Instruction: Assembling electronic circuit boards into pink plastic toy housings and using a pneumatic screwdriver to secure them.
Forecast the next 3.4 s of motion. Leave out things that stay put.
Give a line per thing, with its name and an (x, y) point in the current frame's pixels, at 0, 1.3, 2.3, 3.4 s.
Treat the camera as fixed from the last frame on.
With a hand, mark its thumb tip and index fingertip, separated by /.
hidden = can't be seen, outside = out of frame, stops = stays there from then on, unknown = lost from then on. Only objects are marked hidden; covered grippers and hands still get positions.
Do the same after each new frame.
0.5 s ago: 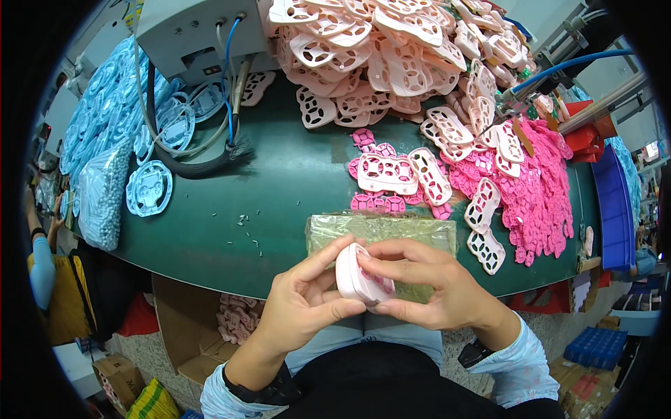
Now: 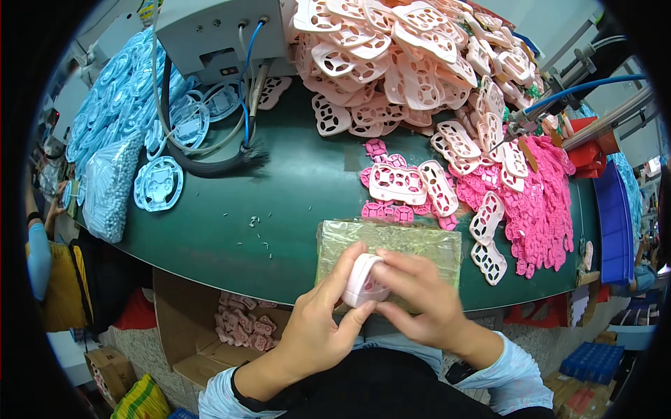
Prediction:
pale pink plastic toy housing: (365, 281) (392, 306) (393, 303) (386, 278)
left hand: (370, 308)/(355, 247) (390, 332)/(392, 289) (372, 316)/(387, 283) (370, 290)/(374, 261)
right hand: (382, 303)/(376, 272) (438, 230)/(408, 257) (410, 246)/(402, 254) (407, 283)/(405, 254)

